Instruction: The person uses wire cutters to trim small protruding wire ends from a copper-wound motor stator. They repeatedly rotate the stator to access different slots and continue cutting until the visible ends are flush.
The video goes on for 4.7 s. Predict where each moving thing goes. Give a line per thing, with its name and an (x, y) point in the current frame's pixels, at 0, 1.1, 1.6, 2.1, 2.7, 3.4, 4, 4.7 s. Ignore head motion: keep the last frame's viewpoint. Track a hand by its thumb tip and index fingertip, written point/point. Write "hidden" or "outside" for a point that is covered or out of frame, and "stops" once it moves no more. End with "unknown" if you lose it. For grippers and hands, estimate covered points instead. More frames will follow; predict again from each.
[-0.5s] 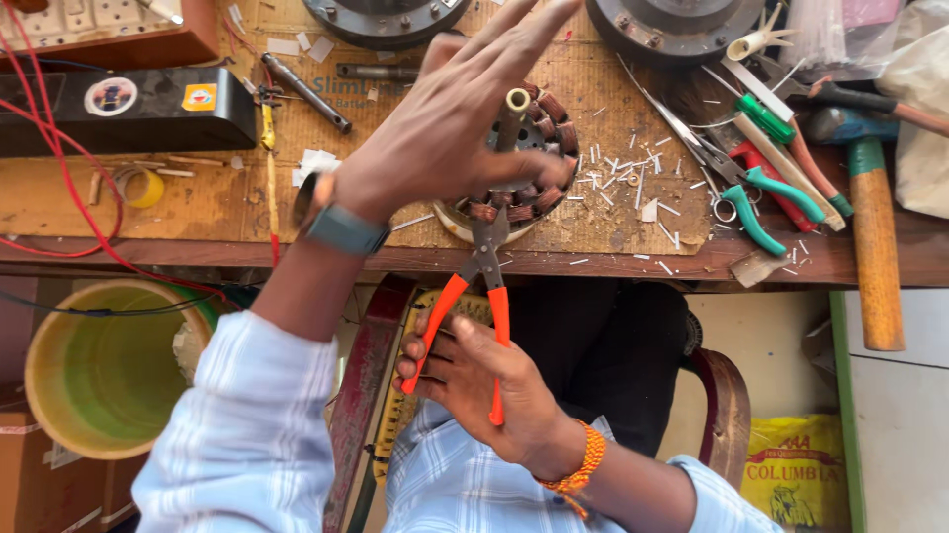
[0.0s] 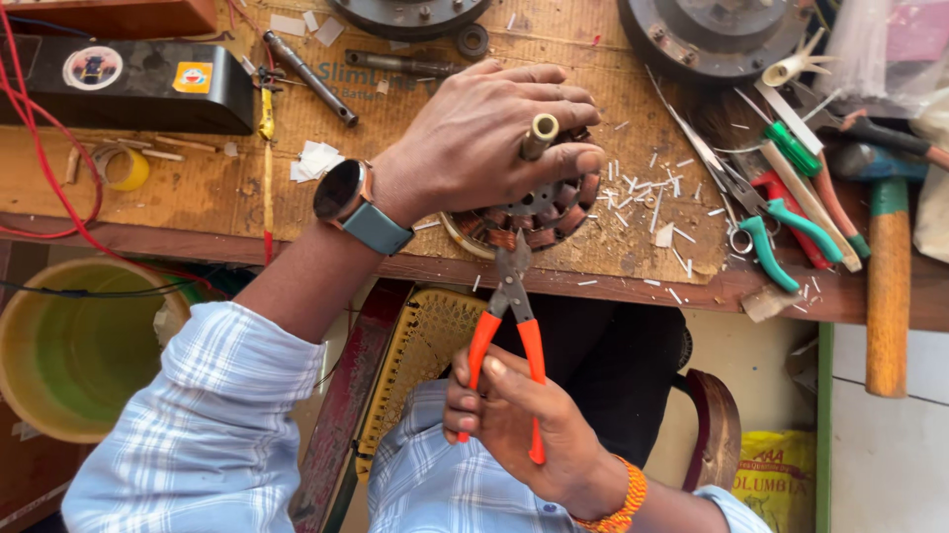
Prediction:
orange-handled wire cutters: (509, 314) (659, 366) (715, 395) (735, 399) (738, 415) (676, 386) (706, 322) (598, 316)
copper-wound motor stator with shaft: (523, 182) (515, 176) (508, 164) (513, 160) (517, 164) (513, 133) (519, 183) (520, 181)
left hand: (591, 160)/(588, 118) (567, 146)/(585, 48) (443, 301)/(440, 287) (505, 245)/(507, 204) (557, 116)/(575, 66) (523, 3)/(534, 45) (509, 128)/(514, 118) (539, 139)/(547, 122)
right hand: (495, 360)/(471, 381) (625, 380)/(593, 366) (736, 428)/(681, 390) (766, 417)/(720, 396) (760, 431)/(724, 409) (682, 407)/(663, 374) (662, 366)/(716, 303) (613, 365)/(619, 294)

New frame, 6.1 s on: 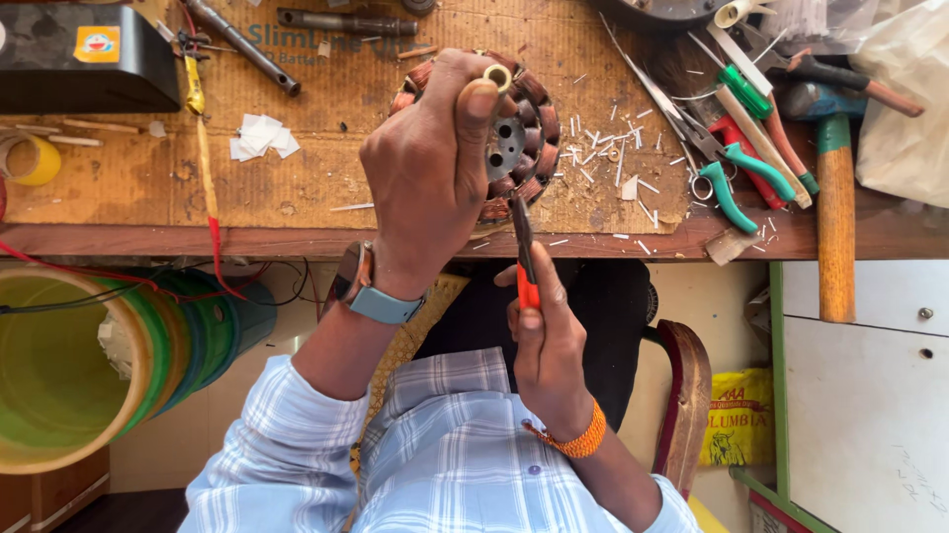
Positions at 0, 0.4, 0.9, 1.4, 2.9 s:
orange-handled wire cutters: (526, 274) (545, 288) (575, 292) (602, 276) (512, 284)
left hand: (483, 85)/(497, 79) (481, 89)/(487, 83) (492, 99)/(503, 74) (527, 322)/(547, 307) (536, 157)/(538, 85)
right hand: (534, 309)/(544, 249) (573, 315)/(551, 255) (594, 314)/(572, 302) (616, 302)/(601, 270) (565, 305)/(517, 306)

